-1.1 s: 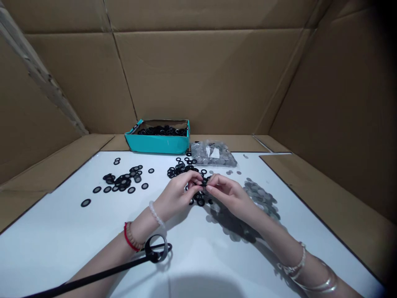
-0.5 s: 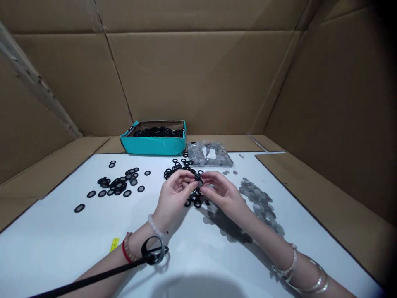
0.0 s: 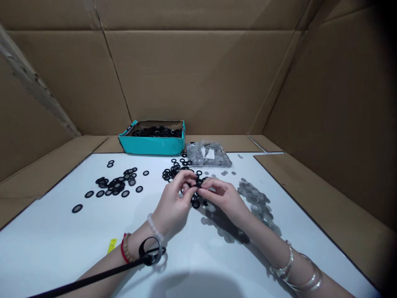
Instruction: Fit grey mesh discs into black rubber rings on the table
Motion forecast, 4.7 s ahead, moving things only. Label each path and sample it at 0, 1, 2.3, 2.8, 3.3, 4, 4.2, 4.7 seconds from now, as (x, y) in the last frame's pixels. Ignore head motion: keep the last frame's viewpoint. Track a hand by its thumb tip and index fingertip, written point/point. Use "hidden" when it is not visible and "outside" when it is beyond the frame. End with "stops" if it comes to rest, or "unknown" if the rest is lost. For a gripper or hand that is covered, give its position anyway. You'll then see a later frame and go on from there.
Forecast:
black rubber ring: hidden hidden hidden hidden hidden (167, 173) (167, 176) (195, 185)
grey mesh disc: hidden hidden hidden hidden hidden (212, 195) (209, 191) (197, 185)
left hand: (194, 187)/(197, 180) (197, 188)/(198, 191) (198, 187)/(196, 188) (197, 186)/(197, 178) (192, 180)/(195, 178) (165, 177)/(166, 174) (167, 179)/(170, 180) (197, 185)/(195, 185)
right hand: (200, 190)/(203, 193) (201, 191)/(205, 195) (201, 191)/(205, 200) (203, 185)/(201, 189) (203, 183)/(201, 192) (215, 196)/(217, 197) (212, 191)/(214, 194) (200, 186)/(198, 183)

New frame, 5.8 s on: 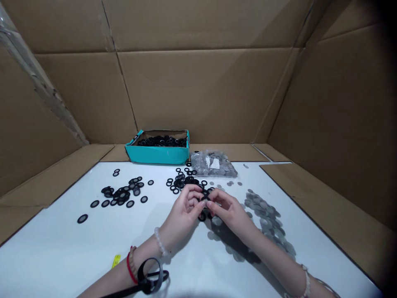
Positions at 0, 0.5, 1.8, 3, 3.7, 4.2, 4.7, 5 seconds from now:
left hand: (207, 201)/(202, 193) (208, 204)/(201, 195) (202, 197)/(192, 197) (204, 196)/(199, 193) (209, 202)/(205, 202) (207, 202)/(202, 202) (206, 197)/(201, 201) (206, 200)/(204, 199)

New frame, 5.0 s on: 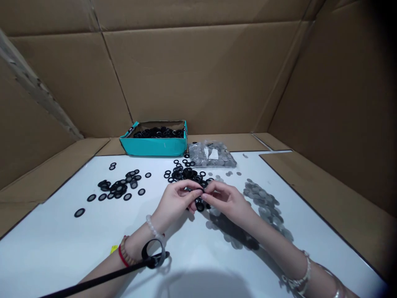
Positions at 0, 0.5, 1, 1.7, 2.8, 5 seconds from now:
left hand: (203, 190)/(202, 190) (201, 186)/(200, 183) (202, 188)/(197, 190) (206, 191)/(200, 188) (199, 186)/(201, 183) (135, 171)/(139, 173)
right hand: (204, 194)/(207, 198) (205, 189)/(206, 194) (207, 190)/(209, 197) (205, 190)/(209, 199) (209, 186)/(206, 193) (215, 202)/(211, 196)

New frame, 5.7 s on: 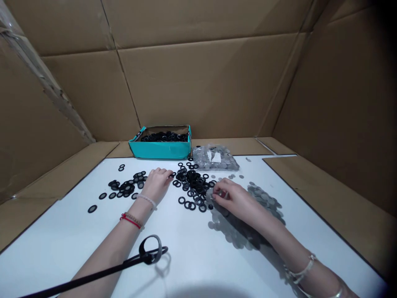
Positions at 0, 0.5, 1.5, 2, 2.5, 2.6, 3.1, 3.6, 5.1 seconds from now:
black rubber ring: (173, 175) (202, 187) (204, 188) (205, 190) (204, 189) (204, 189) (204, 193) (204, 194) (205, 190)
grey mesh disc: (211, 195) (205, 191) (204, 190) (205, 190) (204, 189) (204, 189) (204, 193) (204, 194) (205, 190)
left hand: (173, 178)/(174, 176) (202, 187)/(203, 186) (205, 190)/(201, 179) (204, 189)/(199, 180) (203, 187)/(199, 182) (204, 191)/(201, 180) (202, 195)/(208, 192) (203, 195)/(205, 191) (205, 188)/(202, 184)
right hand: (216, 194)/(215, 198) (207, 190)/(209, 192) (207, 189)/(209, 194) (209, 188)/(211, 196) (206, 192)/(208, 193) (207, 193)/(206, 195) (206, 196)/(209, 202) (209, 196)/(213, 202) (205, 194)/(209, 197)

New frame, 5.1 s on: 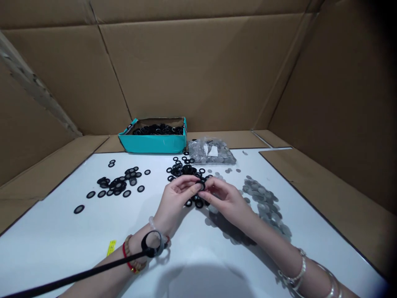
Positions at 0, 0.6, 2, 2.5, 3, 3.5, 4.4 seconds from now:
black rubber ring: hidden hidden hidden (171, 180) (178, 180) (199, 187) (200, 185)
grey mesh disc: hidden hidden hidden hidden (210, 185) (201, 187) (200, 186)
left hand: (202, 185)/(198, 180) (202, 192)/(203, 186) (199, 189)/(196, 183) (156, 170)/(159, 164) (178, 179)/(178, 181) (201, 188)/(202, 190) (203, 188)/(202, 188)
right hand: (202, 192)/(205, 193) (202, 197)/(210, 208) (204, 188)/(206, 197) (213, 196)/(208, 193) (214, 183)/(213, 186) (202, 188)/(202, 185) (203, 188)/(204, 189)

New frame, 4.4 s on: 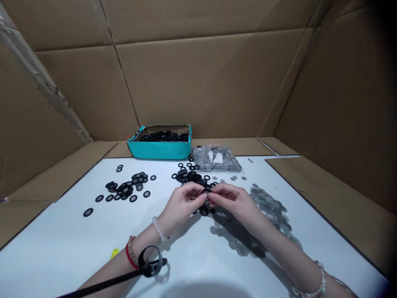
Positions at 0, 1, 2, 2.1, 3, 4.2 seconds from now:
left hand: (210, 195)/(208, 196) (209, 192)/(206, 194) (202, 195)/(206, 190) (203, 194)/(204, 189) (205, 193)/(203, 188) (207, 195)/(206, 196)
right hand: (209, 195)/(210, 197) (210, 195)/(211, 202) (214, 200)/(219, 206) stops

